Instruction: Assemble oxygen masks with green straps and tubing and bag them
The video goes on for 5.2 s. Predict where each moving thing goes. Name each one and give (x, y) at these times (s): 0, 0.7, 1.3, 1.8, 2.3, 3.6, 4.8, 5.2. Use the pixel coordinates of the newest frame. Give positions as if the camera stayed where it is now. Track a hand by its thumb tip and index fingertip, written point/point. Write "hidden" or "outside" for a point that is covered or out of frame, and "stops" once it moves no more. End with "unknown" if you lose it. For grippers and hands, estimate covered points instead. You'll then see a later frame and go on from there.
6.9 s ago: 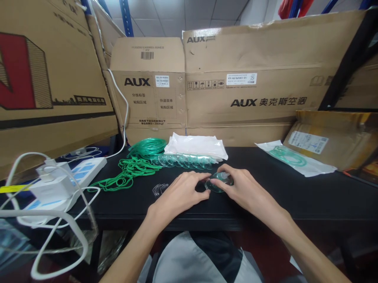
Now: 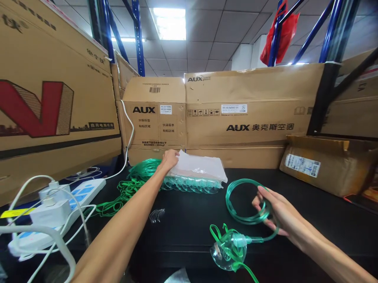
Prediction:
coiled green tubing: (249, 203) (238, 197) (234, 187) (224, 221) (224, 218) (225, 225) (235, 222) (243, 236)
clear oxygen mask: (229, 251) (226, 263) (236, 251) (207, 222) (210, 227) hidden (195, 204) (195, 204)
green elastic strap: (227, 245) (225, 253) (232, 256) (207, 232) (214, 234) hidden (196, 200) (196, 200)
left hand: (181, 157)/(179, 154) (200, 168)/(197, 164) (250, 275)/(237, 244) (212, 235)/(214, 211) (233, 228)/(224, 228) unknown
right hand: (255, 185)/(258, 200) (245, 181)/(248, 195) (247, 171)/(250, 184) (230, 208)/(233, 209) (224, 236)/(230, 240) (230, 227)/(234, 240) (242, 237)/(237, 240) unknown

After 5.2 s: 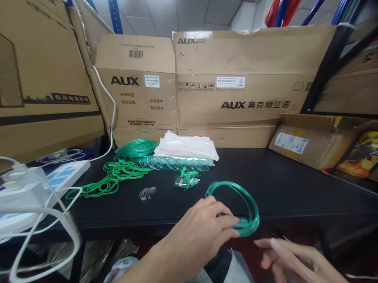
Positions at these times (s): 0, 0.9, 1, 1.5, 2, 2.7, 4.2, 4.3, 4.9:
coiled green tubing: (233, 208) (235, 192) (227, 180) (150, 134) (139, 146) stops
clear oxygen mask: (187, 181) (187, 181) (187, 181) (187, 181) (187, 181) (198, 176) (225, 170) (219, 172) (218, 173)
green elastic strap: (188, 177) (188, 177) (188, 177) (188, 177) (188, 177) (199, 172) (209, 178) (209, 178) (197, 182)
left hand: (241, 236)/(242, 234) (219, 208)/(219, 212) (207, 194)/(208, 201) (146, 130)/(147, 138) (137, 139)/(128, 139) (198, 169)/(197, 182) (201, 179)/(201, 174) (205, 178)/(204, 177) (198, 165)/(199, 171)

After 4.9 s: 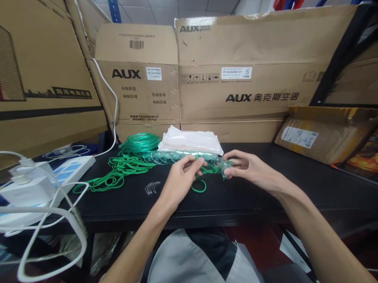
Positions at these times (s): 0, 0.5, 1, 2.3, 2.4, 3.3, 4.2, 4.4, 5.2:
clear oxygen mask: (224, 167) (222, 168) (224, 170) (245, 155) (243, 158) (234, 157) (236, 154) (232, 157) (206, 169)
green elastic strap: (202, 176) (210, 181) (206, 179) (211, 171) (206, 169) (220, 173) (128, 136) (121, 168) hidden
left hand: (204, 159)/(205, 165) (210, 170)/(214, 164) (193, 168)/(196, 162) (191, 180)/(193, 183) (189, 180)/(192, 182) (217, 184)/(209, 153) (125, 145)/(121, 146) (125, 151)/(111, 142) (206, 165)/(207, 174)
right hand: (224, 172)/(223, 163) (224, 174)/(221, 164) (225, 177)/(220, 165) (244, 157)/(242, 159) (241, 159)/(240, 162) (240, 146)/(227, 150) (243, 144)/(225, 150) (238, 149)/(223, 156) (209, 167)/(201, 162)

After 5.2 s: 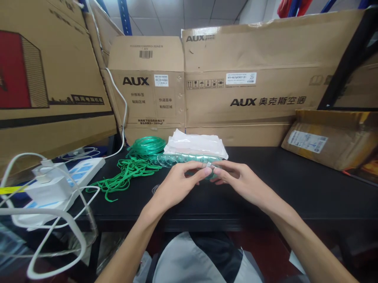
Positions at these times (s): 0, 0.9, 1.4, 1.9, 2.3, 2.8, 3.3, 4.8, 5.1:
clear oxygen mask: (211, 172) (210, 173) (216, 176) (218, 175) (216, 177) (218, 179) (214, 187) stops
small metal nose clip: hidden (207, 167) (210, 169) (214, 166) (212, 167) (214, 169) (205, 192) (205, 189) (203, 189)
left hand: (212, 168)/(212, 177) (210, 167)/(211, 175) (208, 169)/(211, 165) (211, 170)/(210, 170) (213, 171)/(214, 172) (215, 173)/(215, 175) (205, 180)/(207, 181) (206, 187)/(204, 188) (202, 188)/(204, 189)
right hand: (214, 171)/(207, 165) (213, 172)/(205, 163) (214, 172)/(206, 162) (216, 168)/(210, 157) (216, 171)/(208, 161) (215, 171)/(209, 166) (210, 187)/(210, 173) (209, 186)/(214, 182) (207, 187)/(213, 184)

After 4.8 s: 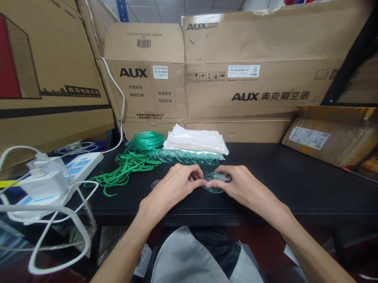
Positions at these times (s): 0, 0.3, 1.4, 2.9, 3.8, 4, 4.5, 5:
clear oxygen mask: (216, 182) (215, 182) (224, 181) (224, 152) (222, 155) (220, 156) (212, 158) (214, 159)
small metal nose clip: (205, 184) (203, 185) (196, 183) hidden hidden hidden hidden hidden
left hand: (207, 182)/(204, 183) (202, 183)/(204, 185) (192, 182)/(194, 184) (194, 184)/(195, 182) (200, 170)/(202, 162) (205, 157)/(209, 150) (205, 157)/(207, 150) (209, 157)/(210, 151)
right hand: (209, 181)/(214, 178) (208, 183)/(213, 180) (221, 180)/(223, 174) (227, 150)/(226, 148) (221, 154)/(216, 148) (221, 155)/(215, 150) (219, 156)/(211, 155) (215, 157)/(214, 155)

